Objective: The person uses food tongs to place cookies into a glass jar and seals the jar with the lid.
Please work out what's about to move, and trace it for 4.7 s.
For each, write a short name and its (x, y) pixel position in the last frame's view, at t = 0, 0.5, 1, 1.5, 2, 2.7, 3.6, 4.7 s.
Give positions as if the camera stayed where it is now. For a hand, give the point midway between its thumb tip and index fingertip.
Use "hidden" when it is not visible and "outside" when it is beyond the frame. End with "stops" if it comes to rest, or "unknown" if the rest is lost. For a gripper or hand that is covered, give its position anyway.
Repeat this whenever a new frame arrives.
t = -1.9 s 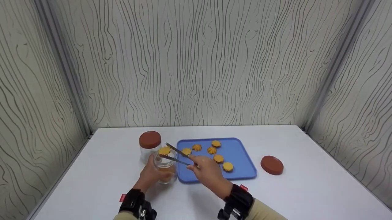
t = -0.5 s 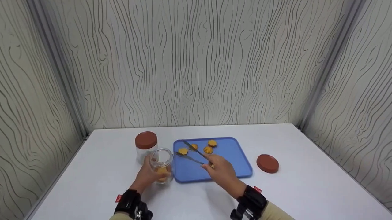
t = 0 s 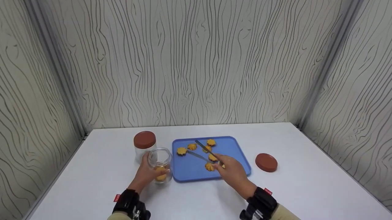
metal food tongs: (211, 158) (218, 159) (226, 162) (232, 164) (236, 167) (239, 169) stops
right hand: (217, 166) (224, 167) (231, 170) (237, 172) (241, 175) (245, 177) stops

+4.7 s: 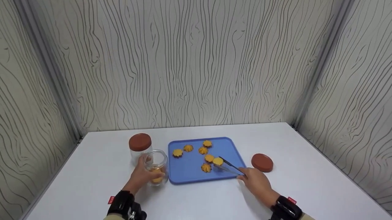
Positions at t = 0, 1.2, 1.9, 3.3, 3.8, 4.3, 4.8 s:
metal food tongs: (236, 172) (231, 166) (228, 164) (205, 160) (201, 160) (193, 161) (185, 161)
yellow flower-shaped cookie: (218, 161) (212, 155) (207, 152) (186, 149) (181, 150) (172, 151) (165, 152)
right hand: (242, 179) (238, 174) (232, 172) (213, 168) (207, 168) (199, 168) (192, 168)

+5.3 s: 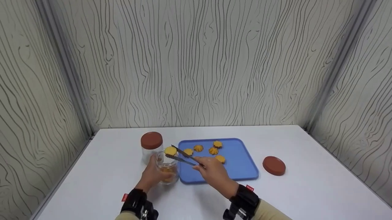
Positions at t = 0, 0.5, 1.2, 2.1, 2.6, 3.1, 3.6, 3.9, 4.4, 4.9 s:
metal food tongs: (191, 160) (197, 158) (217, 160) (240, 161) (249, 163) (255, 167) (258, 170) (260, 173) stops
right hand: (197, 168) (205, 166) (225, 167) (246, 169) (255, 171) (262, 174) (264, 178) (266, 180) (268, 182) (268, 183)

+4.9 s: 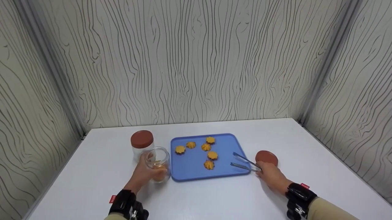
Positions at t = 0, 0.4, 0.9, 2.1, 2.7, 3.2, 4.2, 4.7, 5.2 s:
red-brown jar lid: (266, 159) (266, 159) (266, 159) (263, 150) (255, 150) (244, 147) (219, 150) (209, 152) (197, 154)
right hand: (261, 177) (262, 172) (265, 160) (263, 153) (253, 152) (243, 150) (217, 155) (208, 158) (195, 160)

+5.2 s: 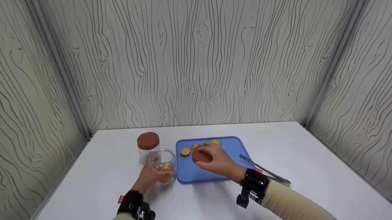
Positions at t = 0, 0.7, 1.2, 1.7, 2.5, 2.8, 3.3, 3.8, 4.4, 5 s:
red-brown jar lid: (203, 156) (192, 158) (190, 159) (185, 160) (178, 160) (175, 159) (169, 157) (166, 156) (161, 156) (160, 156)
right hand: (201, 162) (190, 166) (188, 167) (184, 167) (178, 168) (176, 167) (168, 166) (164, 166) (159, 165) (158, 162)

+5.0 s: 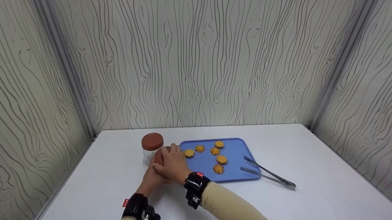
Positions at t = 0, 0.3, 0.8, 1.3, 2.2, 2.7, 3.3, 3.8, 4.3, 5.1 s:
clear glass cookie jar: hidden hidden hidden hidden (135, 177) (126, 176) (127, 168) stops
red-brown jar lid: (164, 157) (164, 157) (164, 157) (165, 157) (132, 165) (122, 164) (124, 156) stops
empty glass jar with red-brown lid: (153, 149) (153, 149) (153, 149) (153, 149) (153, 149) (151, 150) (160, 163) (164, 168) stops
left hand: (170, 170) (171, 169) (169, 169) (169, 169) (138, 178) (128, 177) (128, 174) (135, 191) (170, 180) (172, 173)
right hand: (163, 163) (166, 163) (164, 163) (165, 162) (162, 143) (152, 148) (160, 164) (165, 169) (166, 173) (163, 171)

